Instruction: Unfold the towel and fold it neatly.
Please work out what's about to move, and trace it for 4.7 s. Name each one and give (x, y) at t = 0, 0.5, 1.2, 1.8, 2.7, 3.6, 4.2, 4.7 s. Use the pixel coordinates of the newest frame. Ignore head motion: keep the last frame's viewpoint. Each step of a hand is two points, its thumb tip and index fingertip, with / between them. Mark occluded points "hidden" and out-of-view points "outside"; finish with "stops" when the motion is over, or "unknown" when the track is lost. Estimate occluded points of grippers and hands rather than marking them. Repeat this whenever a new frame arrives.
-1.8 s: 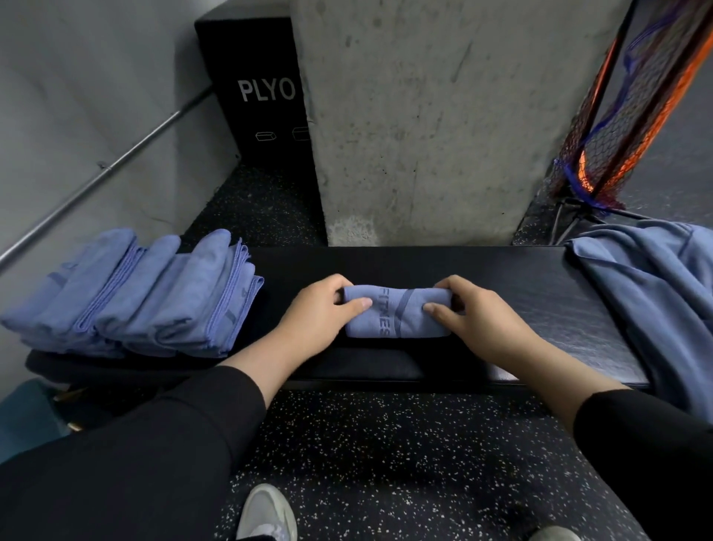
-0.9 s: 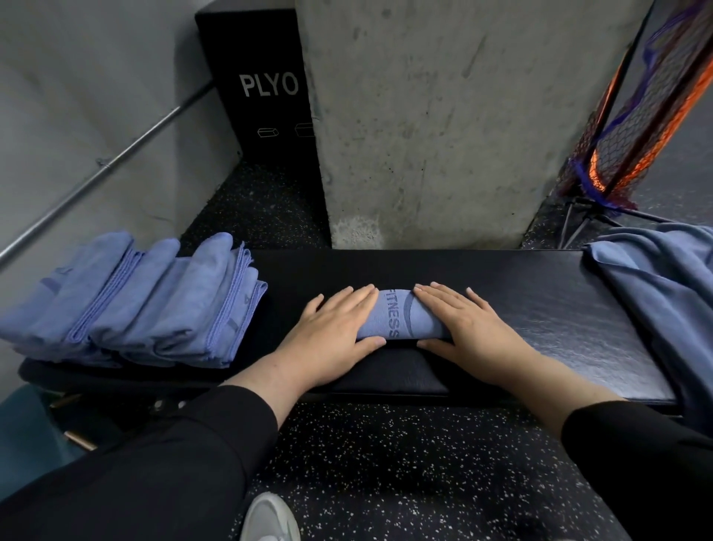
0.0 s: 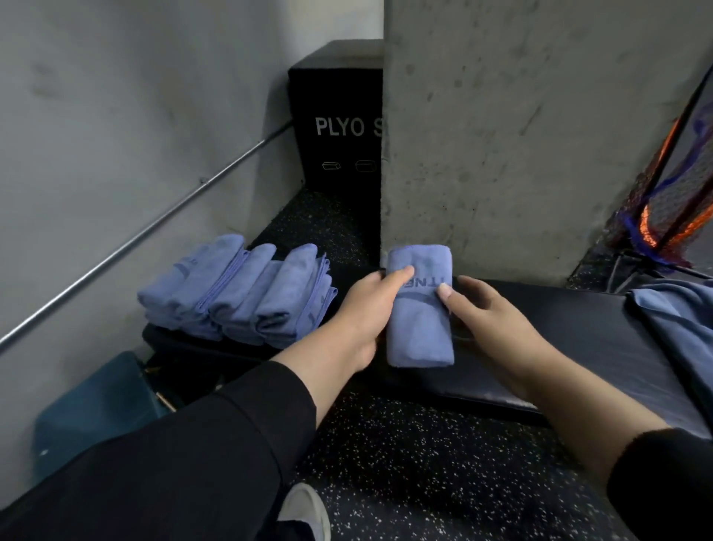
blue fitness towel: (420, 305) (319, 279) (248, 268) (251, 262) hidden hidden hidden (287, 261)
blue fitness towel: (682, 323) (682, 323) (682, 323) (682, 323) outside outside outside (686, 376)
left hand: (412, 269)/(417, 278) (323, 284)/(322, 277) (228, 291)/(250, 279) (281, 250)/(286, 247) (589, 329)/(579, 317) (599, 339)/(589, 328) (600, 297)/(613, 279) (595, 303)/(593, 305)
right hand: (437, 283)/(439, 281) (334, 258)/(346, 243) (267, 254)/(291, 248) (347, 257)/(355, 247) outside outside (618, 294)/(623, 292) (639, 277)/(637, 285)

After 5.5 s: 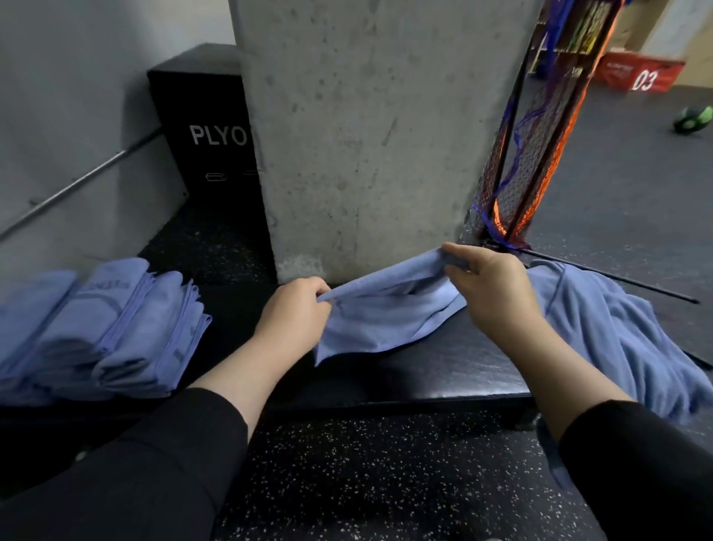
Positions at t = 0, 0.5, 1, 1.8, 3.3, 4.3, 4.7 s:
blue fitness towel: (390, 307) (327, 248) (341, 283) (372, 214) (367, 363) (358, 358) (360, 326)
left hand: (319, 299)/(326, 311) (246, 233)/(257, 230) (266, 273)/(274, 288) (269, 220)/(264, 187) (281, 328)/(282, 350) (301, 338)/(284, 357) (269, 272)/(285, 286)
right hand: (453, 266)/(445, 241) (427, 249)/(418, 227) (440, 251)/(427, 262) (462, 219)/(456, 218) (438, 318)/(449, 340) (418, 341)/(430, 355) (441, 275)/(430, 292)

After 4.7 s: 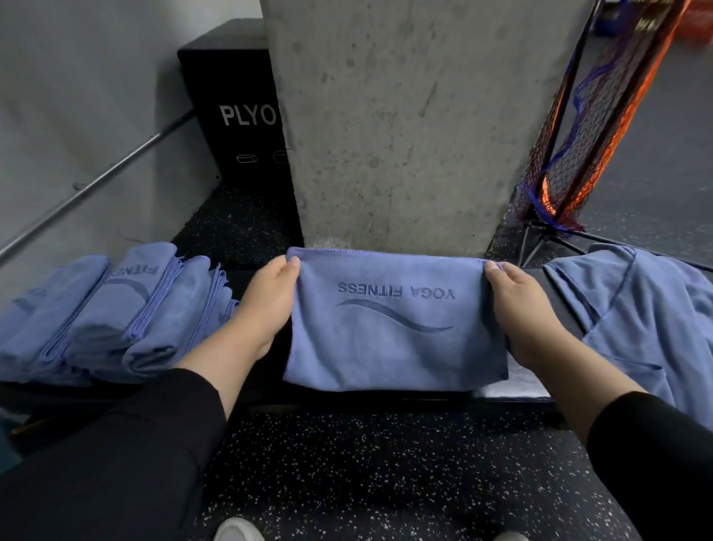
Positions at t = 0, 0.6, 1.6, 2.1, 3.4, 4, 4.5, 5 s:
blue fitness towel: (396, 321) (392, 347) (390, 355) (389, 362) (388, 351) (358, 359) (367, 330) (398, 355)
left hand: (296, 258)/(312, 272) (323, 305)/(312, 326) (315, 293)/(306, 312) (299, 290)/(291, 305) (313, 276)/(308, 281) (277, 258)/(269, 270) (226, 224)/(218, 235) (254, 249)/(255, 258)
right hand: (487, 262)/(474, 281) (446, 308)/(449, 322) (445, 294)/(453, 313) (458, 277)/(465, 297) (478, 288)/(479, 274) (499, 321)/(499, 309) (539, 255)/(558, 253) (559, 245)/(560, 249)

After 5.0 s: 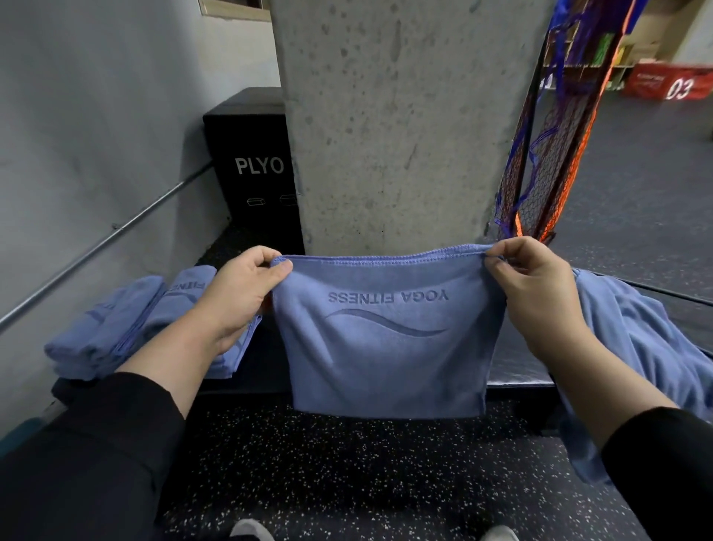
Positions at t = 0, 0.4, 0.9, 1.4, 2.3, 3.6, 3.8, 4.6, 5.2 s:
blue fitness towel: (388, 332) (385, 306) (384, 323) (383, 325) (388, 352) (374, 351) (369, 350) (381, 336) (369, 329)
left hand: (288, 263)/(290, 269) (307, 233)/(300, 229) (362, 359)/(360, 330) (322, 372)/(320, 360) (305, 367)/(298, 376) (343, 352)/(346, 326) (328, 362)/(328, 329) (320, 344)/(332, 334) (331, 370)/(333, 369)
right hand: (490, 256)/(488, 258) (453, 236)/(451, 221) (411, 364)/(413, 332) (460, 358)/(452, 352) (482, 359)/(485, 373) (382, 351)/(387, 325) (381, 348)/(386, 322) (364, 355)/(374, 349) (378, 402)/(376, 374)

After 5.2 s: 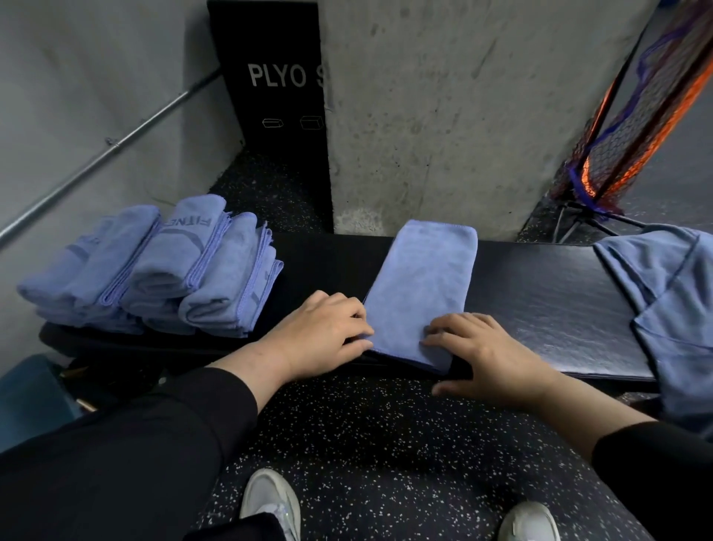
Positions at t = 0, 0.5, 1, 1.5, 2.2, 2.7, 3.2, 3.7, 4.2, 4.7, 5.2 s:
blue fitness towel: (421, 292) (439, 295) (431, 316) (424, 310) (425, 313) (430, 308) (422, 294) (424, 297) (427, 296) (332, 251) (160, 217)
left hand: (372, 342)/(372, 336) (389, 327)/(387, 334) (391, 304)/(401, 283) (388, 280)/(381, 253) (396, 324)/(389, 289) (406, 320)/(390, 319) (402, 279)/(387, 272) (411, 319)/(405, 270) (408, 314)/(395, 284) (314, 262)/(304, 266) (140, 238)/(136, 227)
right hand: (430, 385)/(425, 346) (475, 322)/(477, 335) (476, 289)/(476, 307) (463, 268)/(478, 268) (451, 358)/(443, 309) (455, 337)/(460, 319) (445, 302)/(436, 289) (437, 325)/(436, 276) (442, 296)/(439, 264) (362, 236)/(353, 228) (187, 171)/(193, 177)

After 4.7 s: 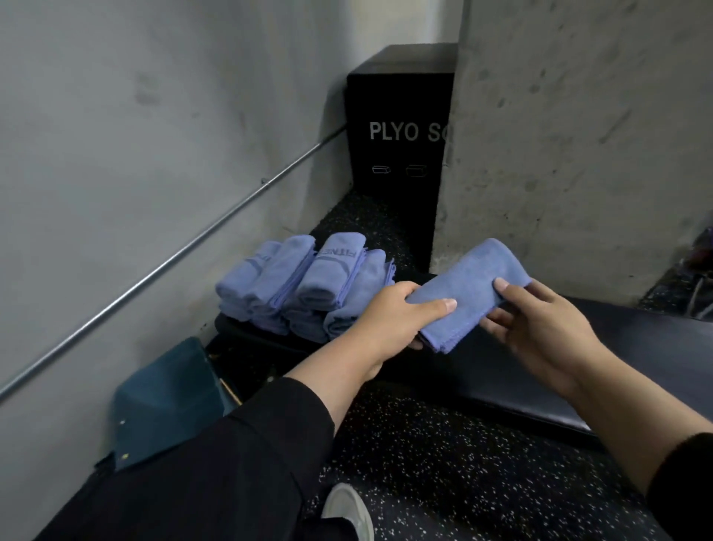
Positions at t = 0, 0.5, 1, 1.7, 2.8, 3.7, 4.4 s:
blue fitness towel: (468, 293) (345, 250) (274, 246) (290, 248) hidden hidden hidden
blue fitness towel: outside outside outside outside outside outside (668, 372)
left hand: (454, 301)/(440, 302) (336, 264)/(327, 256) (261, 251)/(249, 250) (281, 260)/(265, 242) (679, 356)/(656, 340) outside (641, 322)/(638, 343)
right hand: (498, 285)/(486, 276) (368, 219)/(371, 224) (300, 216)/(305, 217) (313, 213)/(320, 204) outside outside outside

